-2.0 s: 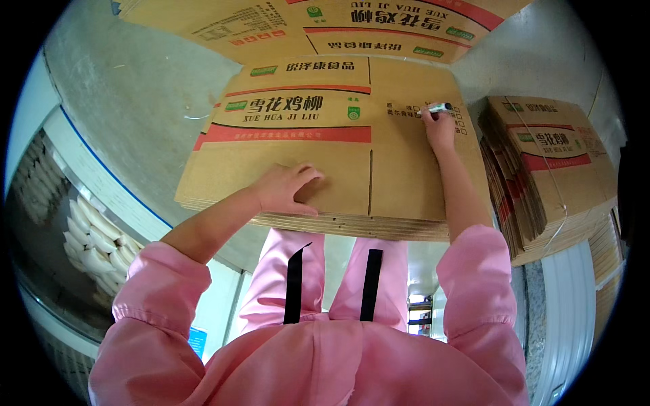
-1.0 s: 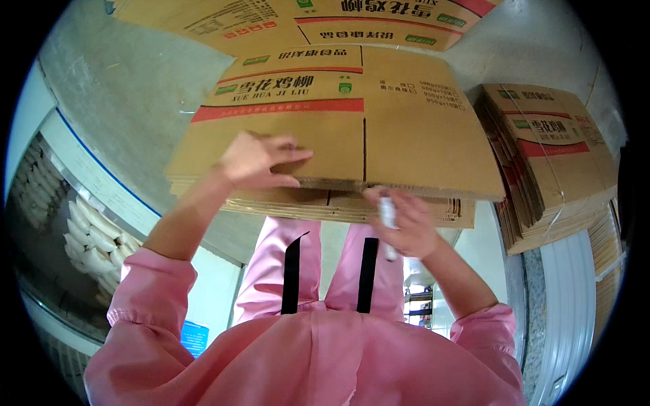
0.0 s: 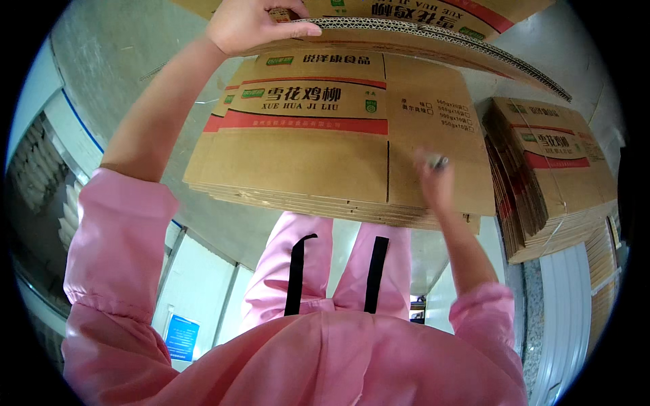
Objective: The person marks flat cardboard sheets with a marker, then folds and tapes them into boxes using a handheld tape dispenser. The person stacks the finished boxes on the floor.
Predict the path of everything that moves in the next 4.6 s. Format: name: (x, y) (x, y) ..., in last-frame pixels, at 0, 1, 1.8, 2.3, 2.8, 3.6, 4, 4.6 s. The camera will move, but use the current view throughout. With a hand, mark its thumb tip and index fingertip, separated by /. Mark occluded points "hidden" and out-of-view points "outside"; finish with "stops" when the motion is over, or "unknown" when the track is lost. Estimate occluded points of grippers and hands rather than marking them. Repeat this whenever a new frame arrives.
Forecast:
white marker pen: (437, 162) (488, 124) (516, 157) hidden hidden (459, 93) (459, 99) (506, 123)
flat printed cardboard sheet: (376, 36) (390, 37) (347, 118) (347, 118) (347, 118) hidden hidden hidden
flat printed cardboard sheet: hidden hidden outside outside outside (342, 112) stops
left hand: (312, 34)/(304, 16) (294, 28)/(292, 4) outside outside outside unknown
right hand: (416, 158)/(418, 159) (474, 115)/(478, 122) (510, 134)/(503, 135) unknown

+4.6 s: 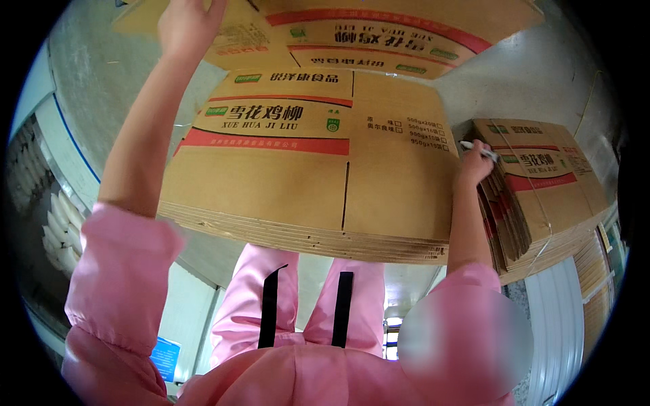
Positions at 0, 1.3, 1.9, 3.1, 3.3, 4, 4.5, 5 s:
white marker pen: (479, 151) (465, 136) (498, 174) (473, 136) (463, 140) outside outside (372, 184)
flat printed cardboard sheet: (340, 30) (336, 27) (320, 122) (310, 140) (310, 140) (310, 140) (310, 140) hidden
flat printed cardboard sheet: hidden hidden (339, 13) (339, 13) (339, 13) (339, 13) outside (228, 134)
left hand: outside outside (206, 77)/(204, 72) outside outside (249, 207)/(249, 189) (207, 189)/(208, 181) (187, 178)/(196, 179)
right hand: (478, 140)/(474, 144) (458, 129)/(458, 135) (487, 151)/(480, 154) (467, 128)/(469, 133) (453, 131)/(453, 133) outside outside (359, 179)/(364, 173)

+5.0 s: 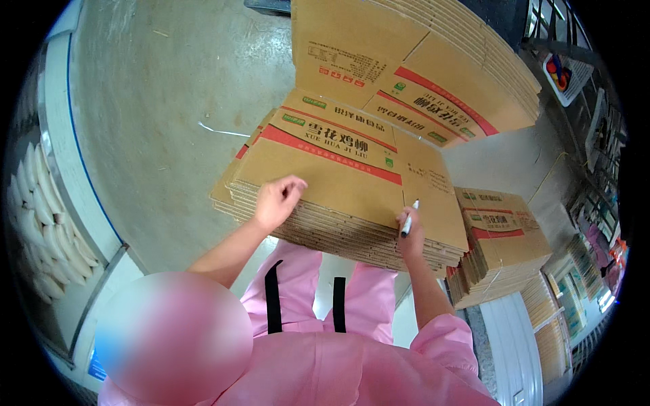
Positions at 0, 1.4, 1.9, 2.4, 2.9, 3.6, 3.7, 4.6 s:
white marker pen: (409, 219) (455, 190) (483, 205) (533, 208) (440, 168) (458, 183) (463, 185) (460, 203)
flat printed cardboard sheet: hidden (416, 105) (408, 100) (390, 148) (364, 169) (364, 169) (364, 169) (366, 185)
flat printed cardboard sheet: hidden hidden hidden hidden hidden (431, 116) (431, 116) (396, 159)
left hand: (300, 186)/(302, 189) (401, 19)/(428, 3) (398, 30)/(428, 16) (375, 143)/(386, 146) (418, 16)/(441, 5) (417, 21)/(441, 14) (410, 20)/(431, 12) (411, 47)/(436, 37)
right hand: (403, 215)/(405, 212) (450, 183)/(447, 189) (482, 199)/(479, 197) (529, 196)/(537, 189) (431, 166)/(432, 170) (454, 181)/(455, 187) (454, 180)/(453, 182) (449, 207)/(454, 202)

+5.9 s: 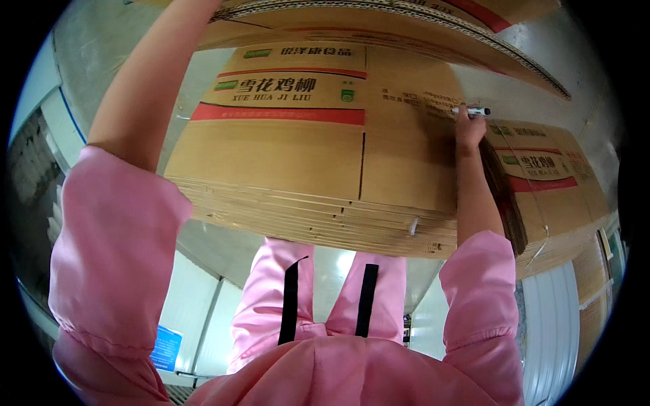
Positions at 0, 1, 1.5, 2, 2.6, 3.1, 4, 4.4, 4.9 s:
white marker pen: (471, 112) (544, 215) (459, 81) (466, 85) (517, 100) (447, 90) (444, 180) (431, 250) (456, 212)
flat printed cardboard sheet: (366, 28) (337, 129) hidden hidden hidden (322, 109) hidden hidden hidden
flat printed cardboard sheet: (366, 12) (336, 78) (322, 93) (322, 96) (326, 93) (346, 10) (346, 63) (334, 96) (334, 96)
left hand: outside (237, 146)/(263, 116) (258, 188)/(281, 162) (259, 193)/(283, 167) (249, 187)/(277, 158) (209, 43)/outside (201, 118)/(249, 94) unknown
right hand: (461, 105)/(465, 112) (537, 197)/(533, 189) (447, 73)/(444, 78) (454, 80)/(454, 91) (509, 86)/(504, 87) (436, 86)/(439, 90) (463, 132)/(469, 134) (417, 233)/(419, 228) (431, 198)/(441, 177)

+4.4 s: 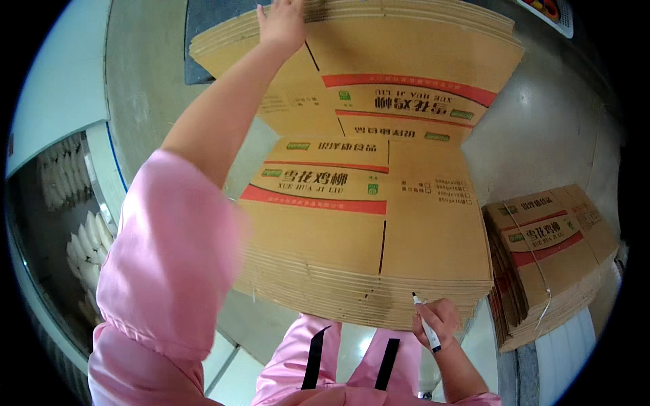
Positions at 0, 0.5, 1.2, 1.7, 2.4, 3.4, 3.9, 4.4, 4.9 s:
white marker pen: (427, 323) (441, 295) (419, 229) (469, 214) (356, 245) (310, 145) (298, 139) hidden hidden
bunch of flat cardboard sheets: (361, 69) (380, 79) (374, 143) (368, 113) (364, 116) (350, 95) (353, 89) (348, 97) (348, 95)
left hand: (289, 20)/outside (289, 47)/(306, 19) (269, 128)/(296, 112) (260, 105)/(289, 80) (275, 97)/(302, 72) (238, 42)/(252, 36) (245, 44)/(251, 38) (242, 54)/(252, 46) (240, 56)/(253, 49)
right hand: (417, 311)/(417, 308) (424, 288)/(429, 274) (410, 228)/(408, 217) (455, 209)/(455, 211) (351, 267)/(353, 244) (314, 147)/(302, 140) (303, 139)/(288, 136) (270, 139)/(266, 137) (269, 141)/(265, 139)

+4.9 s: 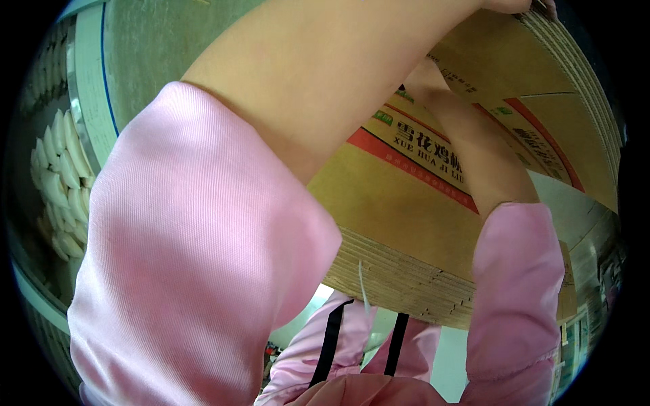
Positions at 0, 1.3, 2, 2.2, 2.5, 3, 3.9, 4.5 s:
white marker pen: hidden (477, 191) (468, 112) (445, 101) (443, 93) (422, 88) (486, 84) (552, 89)
bunch of flat cardboard sheets: (513, 93) (524, 101) (525, 96) (525, 96) (518, 92) (510, 91) (506, 95) (510, 84)
left hand: (525, 0)/(544, 16) outside outside outside outside outside outside outside
right hand: (400, 74)/(392, 68) (470, 189)/(470, 171) (464, 117)/(461, 100) (449, 111)/(439, 92) (441, 99)/(435, 84) (425, 97)/(417, 83) (389, 72)/(382, 60) (534, 81)/(541, 76)

